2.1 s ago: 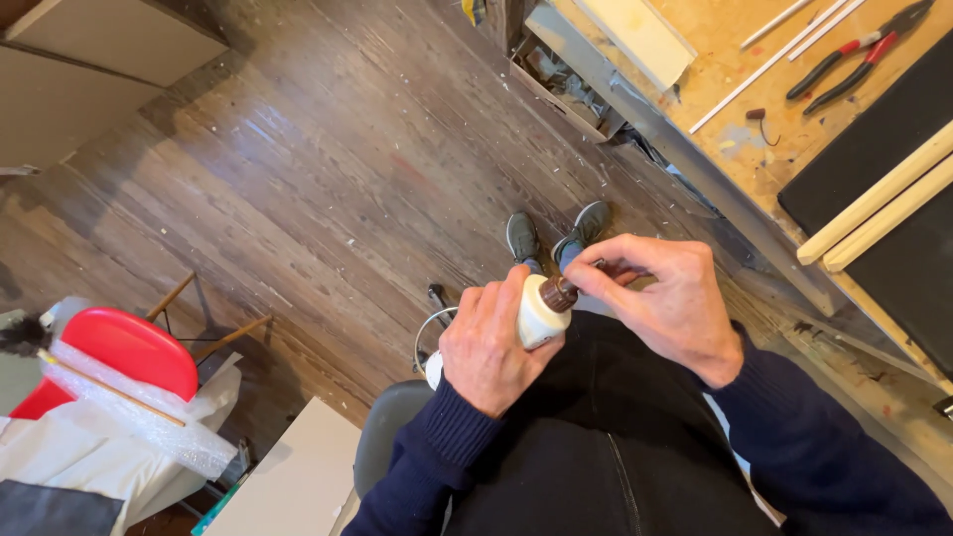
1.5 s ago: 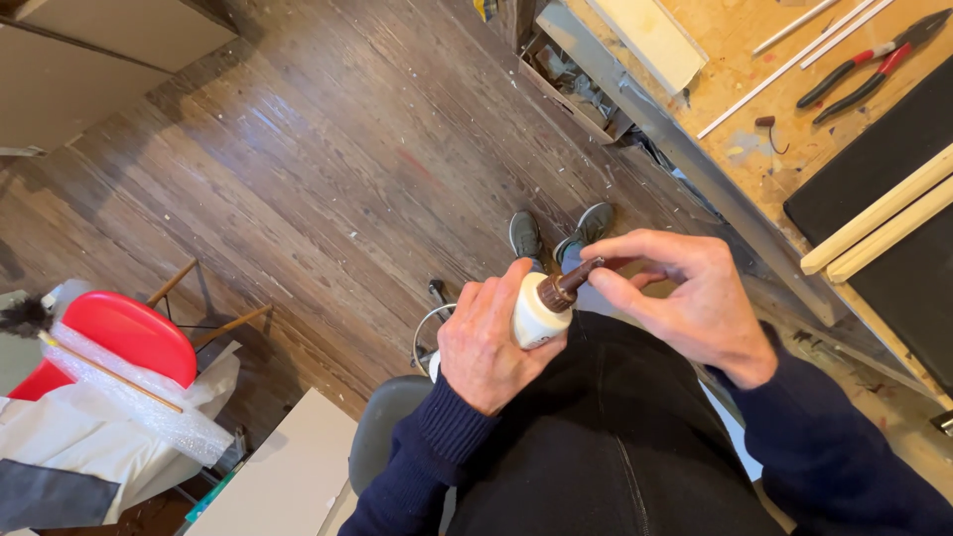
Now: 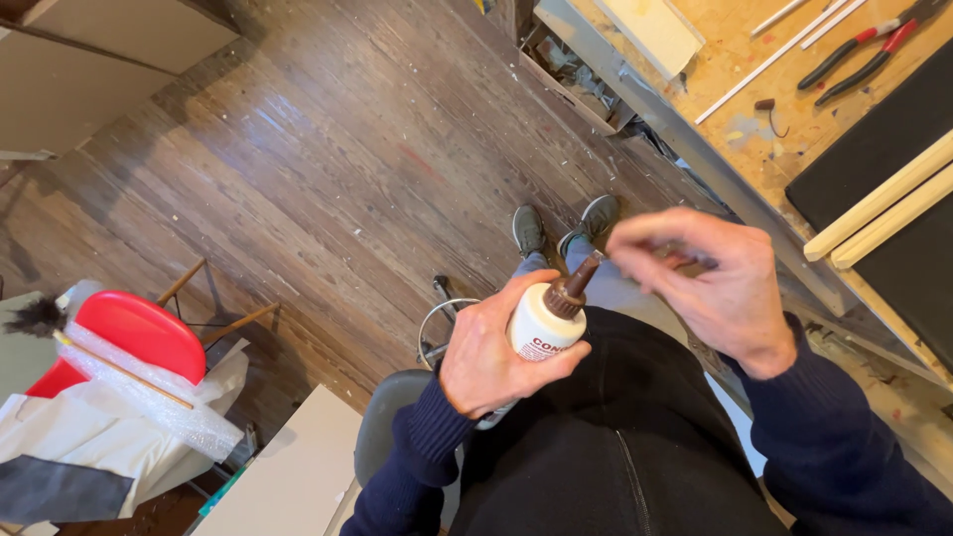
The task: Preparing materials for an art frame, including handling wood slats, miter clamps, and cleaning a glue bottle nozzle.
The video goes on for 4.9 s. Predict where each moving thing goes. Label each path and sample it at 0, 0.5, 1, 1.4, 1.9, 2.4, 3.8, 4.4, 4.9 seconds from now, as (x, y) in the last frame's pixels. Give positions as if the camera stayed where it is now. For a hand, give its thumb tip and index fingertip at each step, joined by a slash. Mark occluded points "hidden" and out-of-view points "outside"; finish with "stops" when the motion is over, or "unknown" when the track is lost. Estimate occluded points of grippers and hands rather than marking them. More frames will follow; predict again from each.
white glue bottle with brown nozzle: (539, 332) (543, 319) (542, 328) (539, 348) (553, 363) (553, 361) (553, 369) (553, 374) (549, 361)
left hand: (581, 348)/(551, 276) (575, 335)/(532, 269) (572, 339)/(535, 279) (573, 359)/(559, 290) (559, 376)/(591, 317) (575, 383)/(588, 305) (567, 377)/(590, 308) (553, 367)/(588, 302) (542, 337)/(561, 286)
right hand: (626, 249)/(621, 231) (587, 255)/(579, 251) (614, 203)/(631, 216) (657, 248)/(651, 240) (592, 306)/(593, 274) (601, 271)/(594, 270) (640, 245)/(615, 248) (612, 274)/(595, 270) (582, 290)/(583, 278)

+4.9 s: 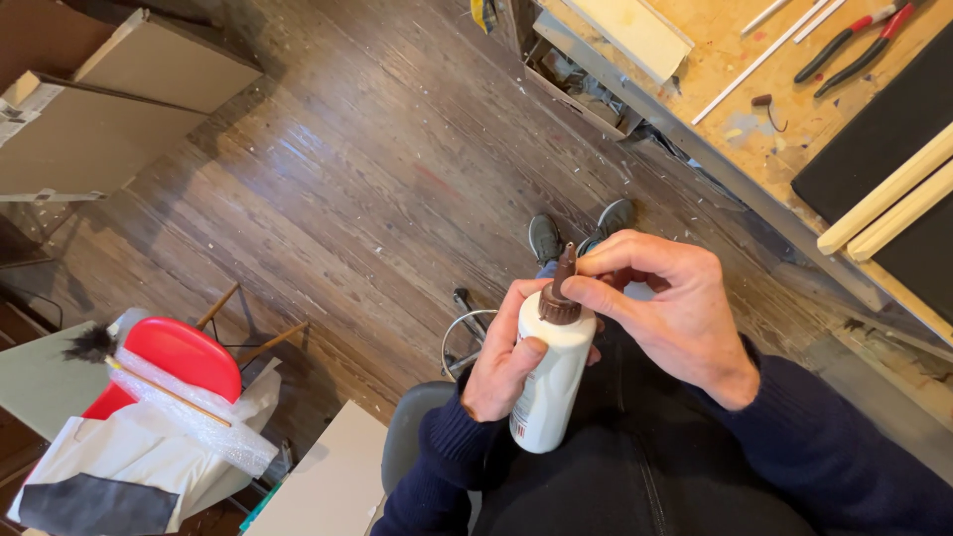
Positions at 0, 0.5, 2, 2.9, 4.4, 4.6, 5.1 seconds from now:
white glue bottle with brown nozzle: (549, 365) (554, 334) (550, 335) (555, 322) (569, 356) (542, 337) (540, 255)
left hand: (538, 341)/(560, 289) (542, 344)/(555, 273) (552, 330)/(558, 264) (568, 354)/(550, 266) (534, 341)/(589, 290) (502, 316)/(559, 260) (519, 247)/(545, 209)
right hand: (576, 291)/(576, 279) (613, 278)/(607, 273) (586, 296)/(590, 283) (596, 307)/(595, 288) (627, 331)/(639, 310) (644, 244)/(648, 235) outside

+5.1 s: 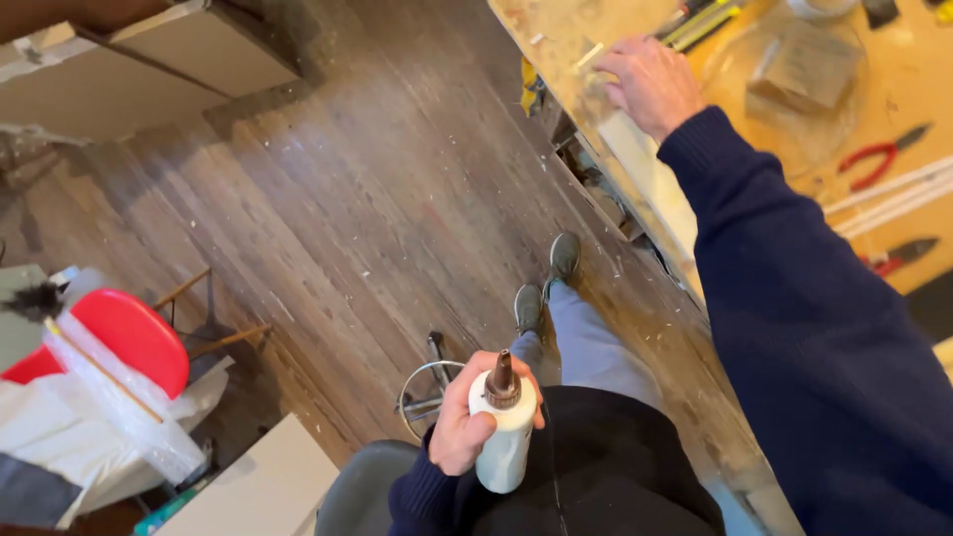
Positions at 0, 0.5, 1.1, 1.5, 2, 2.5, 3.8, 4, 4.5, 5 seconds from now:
white glue bottle with brown nozzle: (503, 421) (500, 368) (492, 369) (490, 371) (484, 376) (490, 380) (494, 375) (498, 377) (501, 368) (502, 367)
small metal blade: hidden (570, 99) (534, 351) (512, 377) (506, 381) (509, 381) (558, 332) (520, 338) (542, 328) (538, 300)
left hand: (488, 421)/(520, 370) (482, 348)/(524, 316) (489, 367)/(521, 332) (506, 387)/(513, 342) (516, 398)/(513, 351) (514, 394)/(514, 353) (480, 346)/(523, 327) (496, 340)/(525, 321) (506, 340)/(519, 317) (525, 346)/(520, 319)
right hand: (604, 90)/(599, 73) (582, 100)/(583, 83) (542, 354)/(553, 326) (515, 382)/(532, 368) (518, 387)/(529, 374) (520, 390)/(528, 379) (533, 347)/(542, 340) (530, 346)/(540, 336) (549, 327)/(561, 325) (537, 292)/(545, 283)

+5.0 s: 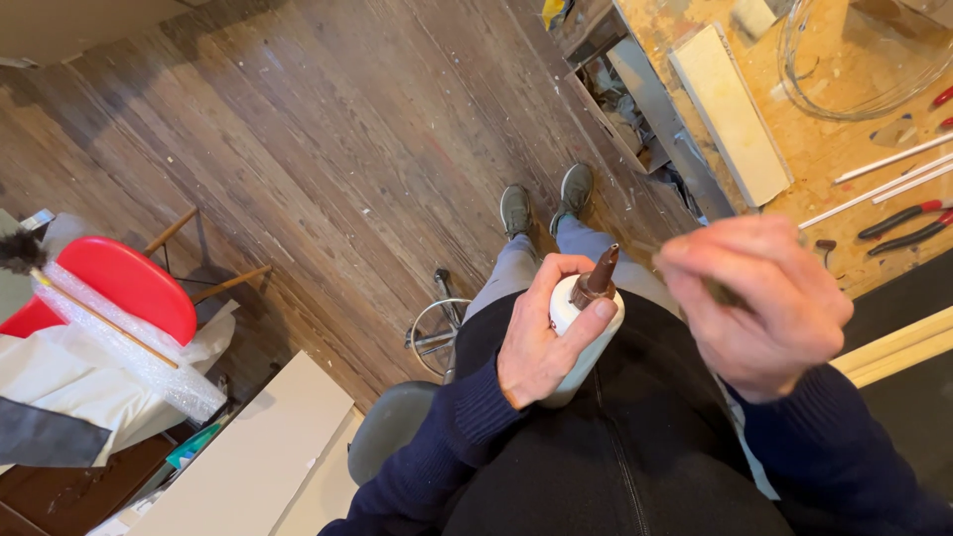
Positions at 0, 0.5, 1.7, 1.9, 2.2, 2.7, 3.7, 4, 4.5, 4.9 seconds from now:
white glue bottle with brown nozzle: (581, 328) (589, 323) (585, 377) (586, 386) stops
small metal blade: (657, 264) (620, 291) (633, 338) (628, 347) (628, 360) (630, 363) (637, 368) (636, 359) (637, 366) (633, 356)
left hand: (611, 306)/(596, 275) (618, 302)/(596, 273) (566, 313)/(617, 341) (572, 324)/(621, 348) (576, 330)/(616, 353) (576, 334)/(626, 360) (584, 366)/(614, 339) (584, 362)/(610, 337) (583, 360)/(611, 333) (582, 354)/(608, 330)
right hand: (650, 253)/(673, 245) (652, 278)/(649, 266) (650, 340)/(667, 324) (643, 351)/(655, 330) (642, 362)/(652, 340) (659, 385)/(656, 357) (648, 378)/(662, 364) (647, 393)/(657, 369) (646, 365)/(664, 358) (641, 353)/(655, 355)

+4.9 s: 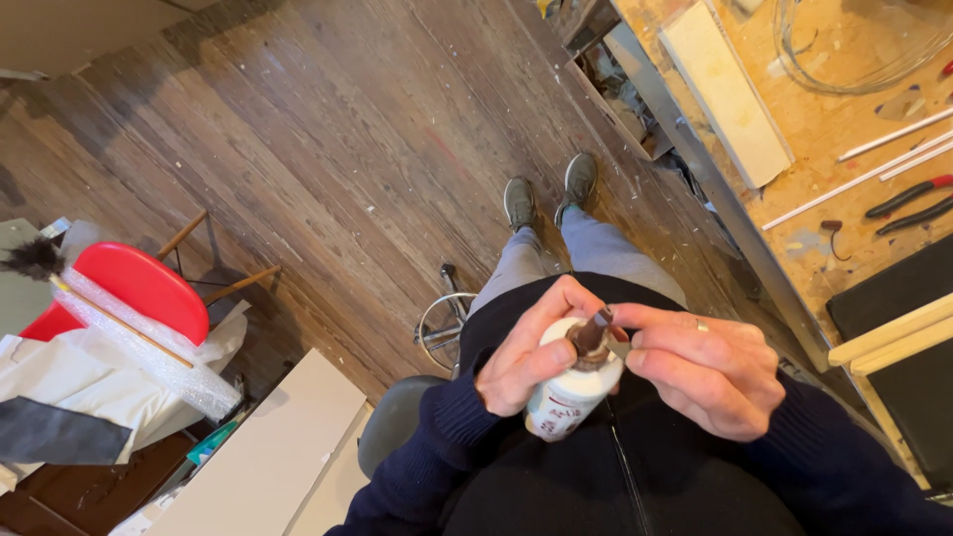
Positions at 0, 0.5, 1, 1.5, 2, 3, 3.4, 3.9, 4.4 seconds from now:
white glue bottle with brown nozzle: (572, 384) (556, 365) (553, 358) (555, 361) (556, 360) (557, 368) (556, 368) (542, 359) (529, 351)
small metal blade: (621, 350) (648, 335) (587, 304) (580, 305) (594, 289) (606, 293) (611, 266) (609, 274) (601, 348)
left hand: (567, 349)/(597, 323) (533, 360)/(580, 315) (527, 311)/(578, 292) (533, 300)/(582, 286) (538, 302)/(592, 291) (553, 286)/(602, 286) (553, 285)/(602, 291) (548, 317)/(576, 302) (570, 351)/(565, 315)
right hand: (630, 346)/(642, 348) (646, 333)/(680, 330) (593, 306)/(615, 294) (592, 297)/(604, 277) (600, 300)/(614, 285) (620, 303)/(623, 293) (614, 280)/(625, 271) (623, 265)/(644, 256) (607, 338)/(631, 334)

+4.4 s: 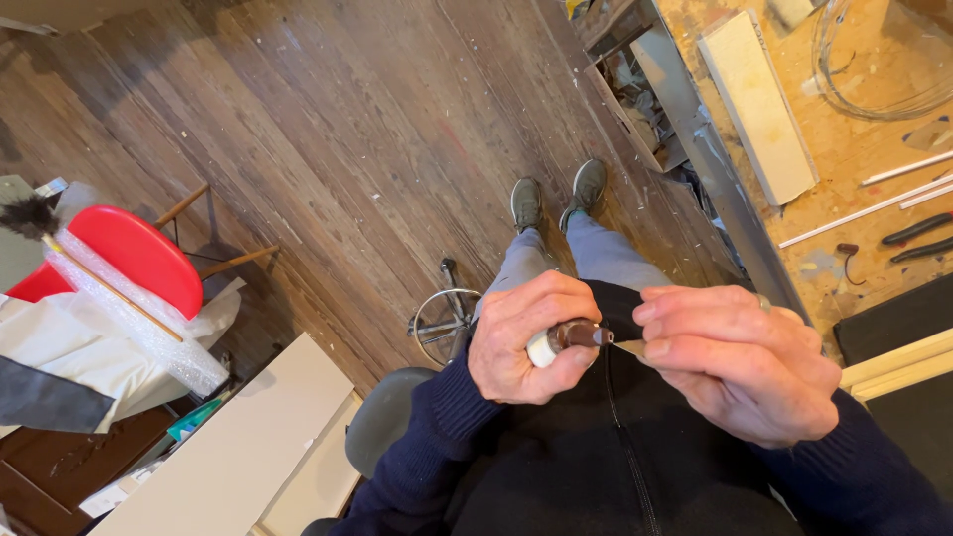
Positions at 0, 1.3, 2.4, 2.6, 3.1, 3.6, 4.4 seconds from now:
small metal blade: (630, 347) (635, 334) (642, 336) (636, 349) (668, 284) hidden hidden
left hand: (592, 350)/(590, 313) (597, 357)/(595, 317) (597, 361)/(594, 321) (596, 359)/(594, 320) (594, 354)/(596, 321) (567, 349)/(575, 325) (585, 339)/(580, 303)
right hand: (636, 338)/(664, 335) (648, 334)/(670, 327) (652, 346)/(677, 337) (652, 353)/(674, 341) (682, 285)/(706, 274) (724, 51)/(727, 43) (631, 340)/(616, 326)

